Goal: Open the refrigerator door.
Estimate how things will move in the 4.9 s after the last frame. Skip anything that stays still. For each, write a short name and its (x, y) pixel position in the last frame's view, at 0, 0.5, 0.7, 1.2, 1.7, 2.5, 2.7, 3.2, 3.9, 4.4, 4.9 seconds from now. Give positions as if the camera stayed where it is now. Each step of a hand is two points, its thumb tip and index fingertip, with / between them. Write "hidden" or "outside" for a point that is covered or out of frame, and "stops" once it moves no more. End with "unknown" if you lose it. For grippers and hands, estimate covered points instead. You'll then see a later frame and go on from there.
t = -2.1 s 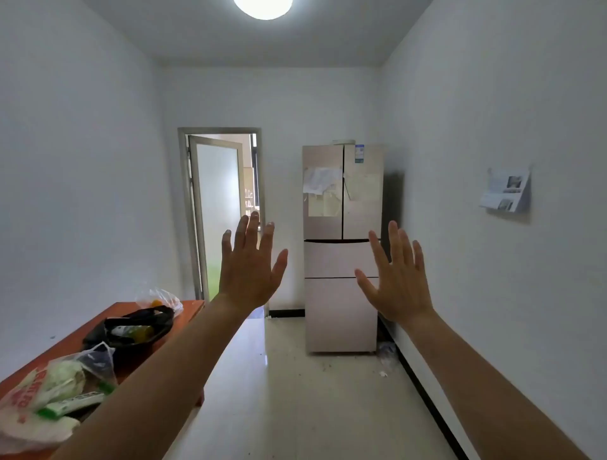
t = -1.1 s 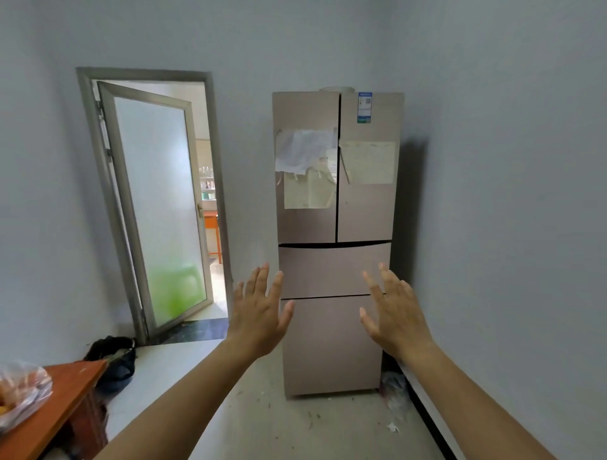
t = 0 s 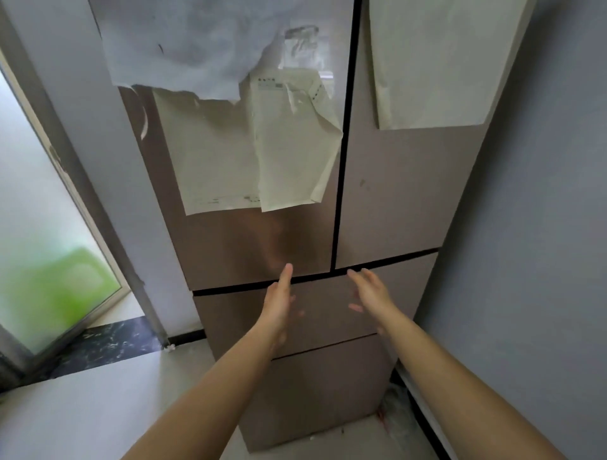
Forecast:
left upper refrigerator door with torn papers: (242, 119) (236, 122) (229, 121) (235, 122) (240, 126) (238, 120) (238, 121) (236, 122) (218, 130) (232, 96) (105, 81)
right upper refrigerator door with blue sticker: (417, 109) (421, 114) (427, 118) (432, 119) (428, 128) (430, 116) (433, 117) (432, 118) (459, 120) outside outside
left hand: (291, 266)/(285, 279) (275, 245)/(282, 263) (277, 242)/(289, 258) (275, 242)/(290, 252) (273, 243)/(291, 251) (276, 242)/(290, 250) (276, 242)/(292, 249) (279, 242)/(293, 246) (258, 298)/(277, 306) (357, 294)/(309, 248) (313, 243)/(320, 163)
right hand: (349, 271)/(360, 270) (357, 236)/(344, 255) (366, 240)/(346, 254) (372, 245)/(355, 264) (375, 247)/(354, 260) (374, 247)/(348, 265) (376, 247)/(352, 260) (372, 247)/(346, 264) (420, 273)/(393, 286) (450, 266)/(496, 228) (462, 238)/(484, 177)

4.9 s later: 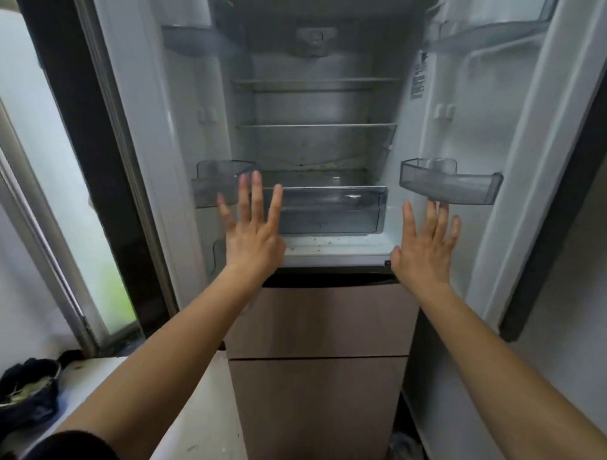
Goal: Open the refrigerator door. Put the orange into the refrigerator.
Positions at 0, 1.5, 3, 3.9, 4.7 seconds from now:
left upper refrigerator door with torn papers: (156, 142) (141, 150) stops
left hand: (274, 237)/(274, 184) (229, 288)/(210, 254) outside outside outside
right hand: (403, 252)/(414, 204) (364, 266)/(381, 240) outside outside outside

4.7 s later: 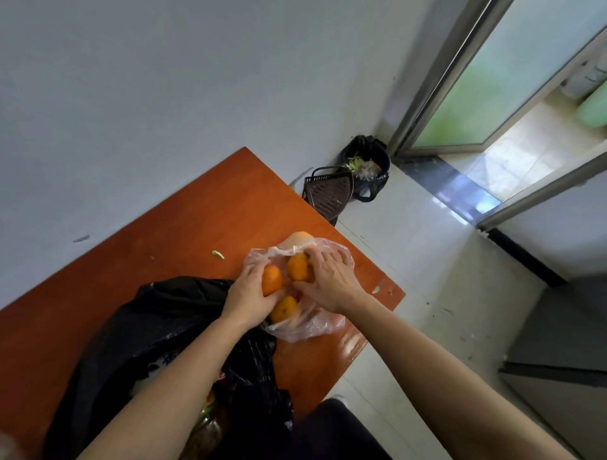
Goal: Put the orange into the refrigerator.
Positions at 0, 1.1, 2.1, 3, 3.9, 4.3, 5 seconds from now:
orange: (270, 279) outside hidden outside outside outside hidden
orange: (301, 267) outside hidden hidden outside outside hidden
right hand: (295, 278)/(306, 249) outside unknown

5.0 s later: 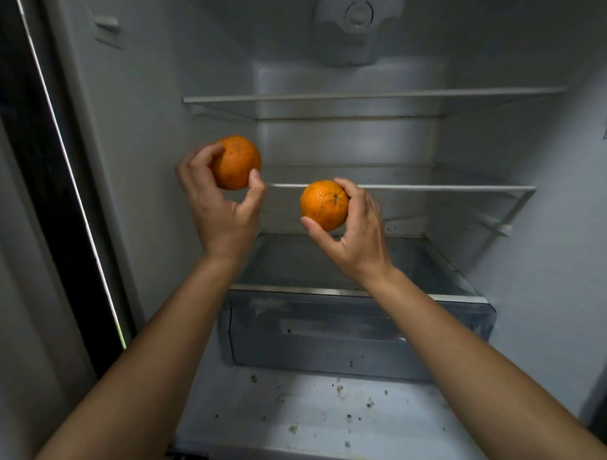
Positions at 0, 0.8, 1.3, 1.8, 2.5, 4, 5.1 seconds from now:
orange: (235, 162) (231, 69) (231, 80) (225, 81) stops
orange: (324, 205) (298, 66) (274, 77) stops
left hand: (251, 175)/(222, 156) (242, 69)/(212, 48) (222, 69)/(203, 42) (262, 256)/(240, 226) outside unknown
right hand: (306, 219)/(336, 183) (283, 65)/(310, 48) (267, 65)/(286, 58) (318, 234)/(339, 199) outside/(261, 385) unknown

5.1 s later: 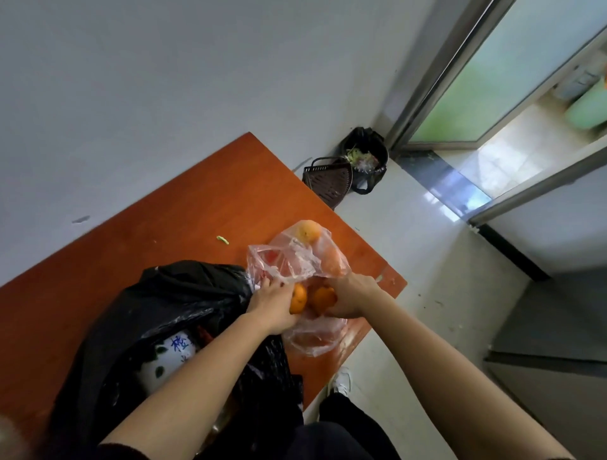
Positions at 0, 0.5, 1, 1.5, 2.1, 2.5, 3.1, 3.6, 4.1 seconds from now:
orange: (296, 298) (286, 289) (417, 245) outside hidden hidden hidden hidden hidden
orange: (322, 299) (325, 275) (490, 283) outside hidden hidden hidden hidden hidden
left hand: (301, 315)/(293, 285) (306, 303)/(285, 271) (445, 275)/(429, 226) unknown
right hand: (317, 310)/(319, 285) (313, 295)/(325, 258) (468, 293)/(519, 270) outside unknown

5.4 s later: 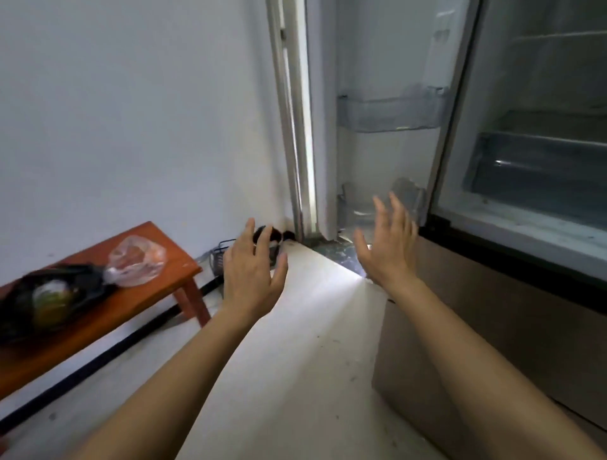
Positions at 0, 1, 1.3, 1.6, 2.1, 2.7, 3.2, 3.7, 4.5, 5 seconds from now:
orange: hidden (140, 254) (140, 254) (140, 254) (142, 254) (154, 259) (121, 251) (115, 247) (179, 214) (376, 194)
orange: hidden (142, 262) (142, 262) (142, 262) (143, 261) (149, 259) (143, 252) (144, 252) (224, 252) (464, 239)
small clear plastic bag: (136, 261) (136, 261) (136, 261) (136, 261) (136, 261) (139, 267) (115, 255) (102, 251) (33, 232) hidden
left hand: (281, 255)/(266, 231) (62, 290)/(53, 274) (83, 267)/(81, 258) (95, 264)/(107, 255) (123, 249)/(136, 241) (148, 254)/(154, 243) (116, 249)/(119, 238) (109, 247)/(115, 234) (160, 225)/(160, 195) (361, 215)/(367, 161)
right hand: (358, 232)/(377, 201) (129, 273)/(134, 255) (129, 244)/(130, 237) (128, 251)/(125, 251) (133, 260)/(144, 248) (133, 259)/(152, 246) (127, 252)/(145, 241) (127, 252)/(148, 240) (199, 253)/(227, 237) (415, 241)/(502, 213)

